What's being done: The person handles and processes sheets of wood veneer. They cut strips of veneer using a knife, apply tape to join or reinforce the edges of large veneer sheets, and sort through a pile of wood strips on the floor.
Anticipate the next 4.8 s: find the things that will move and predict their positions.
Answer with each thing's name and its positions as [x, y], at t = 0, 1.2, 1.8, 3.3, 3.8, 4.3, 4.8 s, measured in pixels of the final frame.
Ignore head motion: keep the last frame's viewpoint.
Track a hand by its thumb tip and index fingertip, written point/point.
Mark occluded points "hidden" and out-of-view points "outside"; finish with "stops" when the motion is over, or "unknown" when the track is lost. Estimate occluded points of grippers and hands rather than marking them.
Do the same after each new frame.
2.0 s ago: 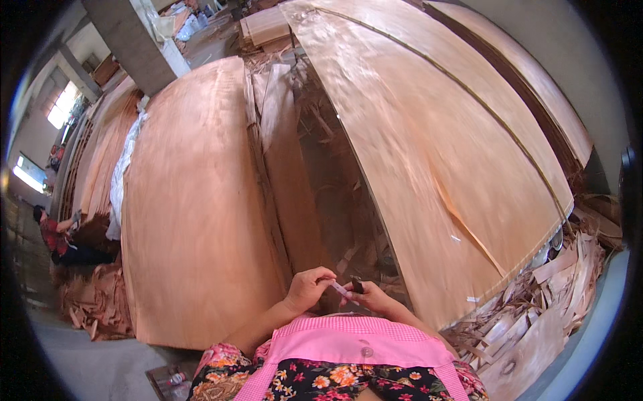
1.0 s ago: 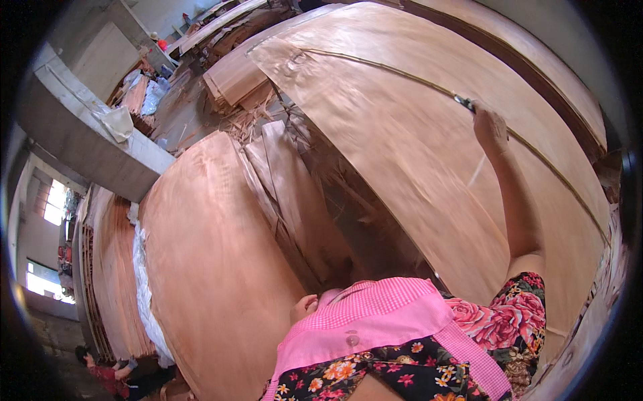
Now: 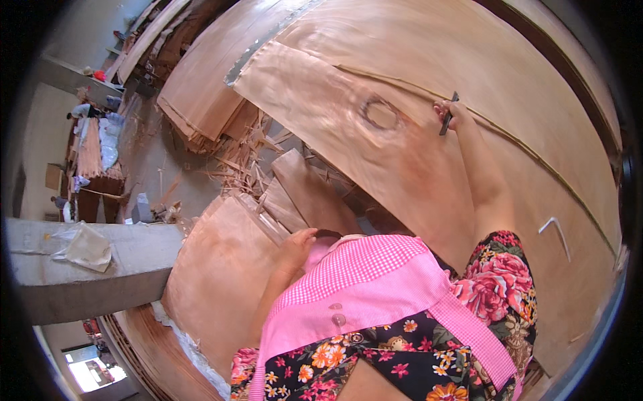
black utility knife: [448, 114] [293, 61] [281, 66] [348, 94] [409, 139] [482, 169] [542, 222]
left hand: [314, 240]/[315, 232] [251, 84]/[242, 77] [264, 83]/[262, 78] [320, 95]/[318, 76] [357, 102]/[356, 79] [426, 131]/[425, 105] [467, 164]/[476, 142]
right hand: [444, 101]/[440, 100] [291, 55]/[291, 60] [279, 67]/[280, 68] [342, 92]/[341, 83] [398, 135]/[397, 128] [470, 163]/[469, 155] [532, 215]/[534, 208]

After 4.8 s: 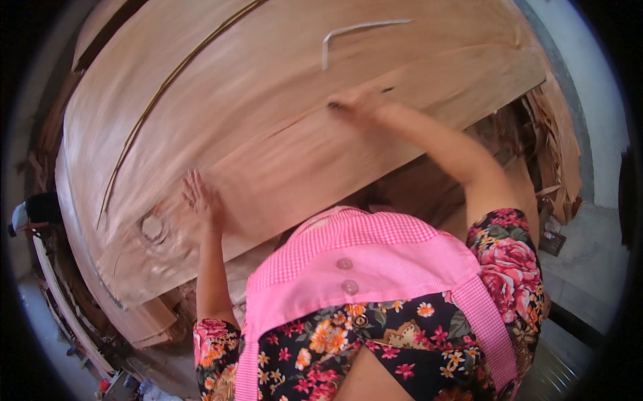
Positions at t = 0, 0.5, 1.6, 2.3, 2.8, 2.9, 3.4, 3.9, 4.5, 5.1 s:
black utility knife: [357, 99] [439, 70] [494, 50] [504, 40] [561, 65] [561, 89] [417, 22] [406, 12] [491, 47] [449, 54]
white tape strip: [354, 28] [354, 28] [354, 28] [354, 28] [354, 28] [354, 28] [354, 28] [437, 8] [506, 71] [473, 84]
long thin veneer offcut: hidden hidden hidden [483, 47] [384, 85] [410, 137] [502, 82] stops
left hand: [224, 184]/[202, 166] [310, 131]/[293, 112] [389, 98]/[379, 76] [400, 92]/[394, 68] [429, 68]/[425, 64] [434, 61]/[431, 56] [450, 58]/[447, 51] [451, 56]/[448, 50] [447, 48]/[442, 41] [434, 44]/[434, 42]
right hand: [338, 110]/[330, 102] [422, 75]/[417, 70] [492, 53]/[486, 50] [499, 39]/[498, 37] [556, 55]/[555, 57] [555, 67]/[555, 66] [416, 24]/[409, 20] [401, 15]/[398, 11] [492, 60]/[486, 57] [448, 62]/[447, 63]

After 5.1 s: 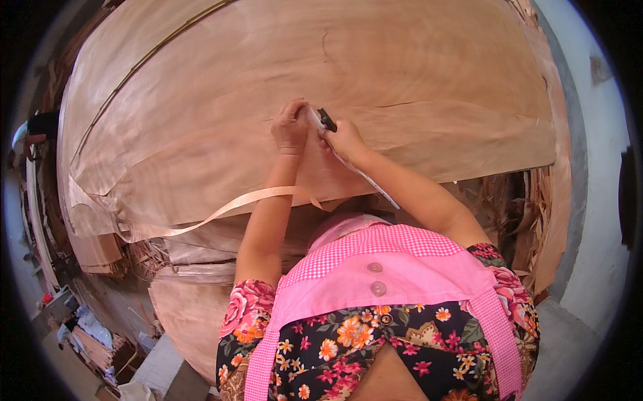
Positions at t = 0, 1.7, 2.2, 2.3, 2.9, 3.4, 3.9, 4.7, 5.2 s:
black utility knife: [329, 122] [451, 111] [455, 115] [490, 138] [504, 125] [513, 118] [514, 127] [533, 166] [533, 133]
white tape strip: [352, 165] [502, 131] [509, 141] [532, 146] [539, 142] [545, 138] [544, 127] [559, 168] [564, 140]
left hand: [302, 109]/[303, 107] [409, 116]/[416, 97] [420, 112]/[424, 96] [448, 106]/[450, 88] [497, 121]/[501, 110] [501, 117]/[506, 104] [504, 114]/[501, 93] [508, 122]/[512, 107] [503, 128]/[509, 119]
right hand: [320, 133]/[321, 133] [444, 100]/[440, 101] [457, 122]/[455, 125] [485, 130]/[481, 132] [501, 115]/[499, 119] [509, 113]/[508, 119] [509, 122]/[507, 129] [537, 156]/[531, 153] [531, 139]/[529, 137]

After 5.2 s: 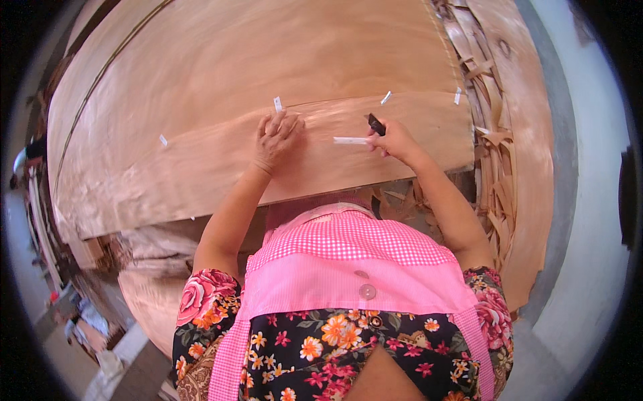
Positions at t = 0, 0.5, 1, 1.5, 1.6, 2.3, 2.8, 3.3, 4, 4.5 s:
black utility knife: [378, 126] [365, 104] [328, 108] [373, 84] [333, 96] [390, 126] [390, 130] [394, 140] [331, 112] [334, 116]
white tape strip: [357, 141] [357, 138] [357, 138] [357, 138] [357, 138] [357, 138] [351, 146] [375, 161] [268, 148] [260, 129]
left hand: [299, 134]/[301, 119] [298, 128]/[278, 107] [304, 128]/[286, 105] stops
right hand: [371, 138]/[370, 135] [364, 110]/[365, 103] [321, 112]/[319, 108] [358, 92]/[363, 84] [333, 100]/[335, 93] [380, 133]/[387, 127] [383, 134]/[387, 130] [394, 148]/[393, 144] [303, 110]/[306, 112] [310, 107]/[315, 114]

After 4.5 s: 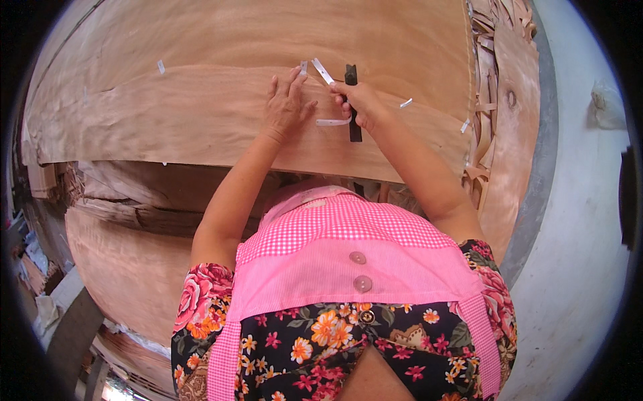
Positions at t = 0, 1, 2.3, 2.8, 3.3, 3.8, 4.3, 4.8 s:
black utility knife: [353, 102] [383, 100] [88, 151] [59, 121] [67, 118] [68, 117] [74, 121] [37, 146]
white tape strip: [331, 85] [384, 105] [33, 195] hidden hidden [24, 139] [36, 136] hidden
long thin veneer offcut: hidden hidden [35, 146] [35, 146] [35, 146] [35, 146] [35, 146] [29, 132]
left hand: [316, 100]/[309, 74] [356, 107]/[360, 86] [75, 170]/[66, 165] [65, 125]/[60, 113] [62, 119]/[61, 108] [54, 119]/[55, 106] [48, 131]/[52, 119] [34, 145]/[29, 142]
right hand: [332, 86]/[335, 94] [370, 97]/[370, 101] [84, 159]/[88, 159] [54, 121]/[58, 123] [66, 110]/[67, 113] [67, 109]/[68, 112] [75, 115]/[78, 115] [37, 147]/[37, 143]

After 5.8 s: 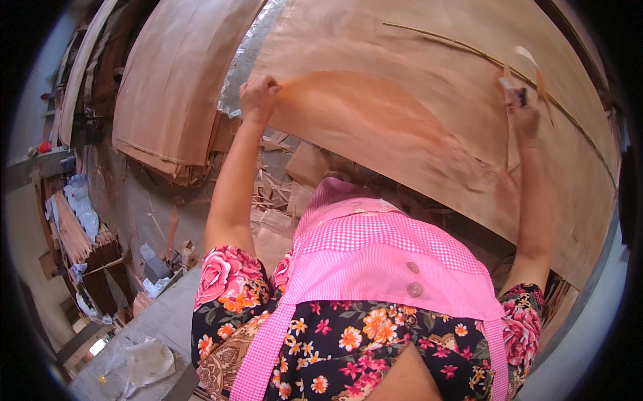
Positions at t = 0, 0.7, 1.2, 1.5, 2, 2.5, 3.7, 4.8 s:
black utility knife: [522, 98] [397, 141] [398, 140] [396, 138] [395, 136] [360, 123] [325, 105] [366, 81]
white tape strip: hidden hidden hidden hidden hidden [345, 115] [317, 104] hidden
long thin veneer offcut: [512, 95] [492, 95] [492, 95] [492, 95] [492, 95] [492, 95] hidden hidden
left hand: [278, 90]/[275, 87] [260, 83]/[258, 84] [260, 82]/[257, 83] [263, 82]/[263, 84] [258, 103]/[255, 114] [261, 99]/[257, 101] [263, 106]/[262, 92] [351, 95]/[362, 81]
right hand: [513, 90]/[513, 89] [387, 126]/[385, 130] [387, 127]/[385, 134] [384, 126]/[384, 133] [383, 127]/[383, 134] [347, 122]/[347, 124] [316, 109]/[318, 116] [366, 89]/[367, 95]

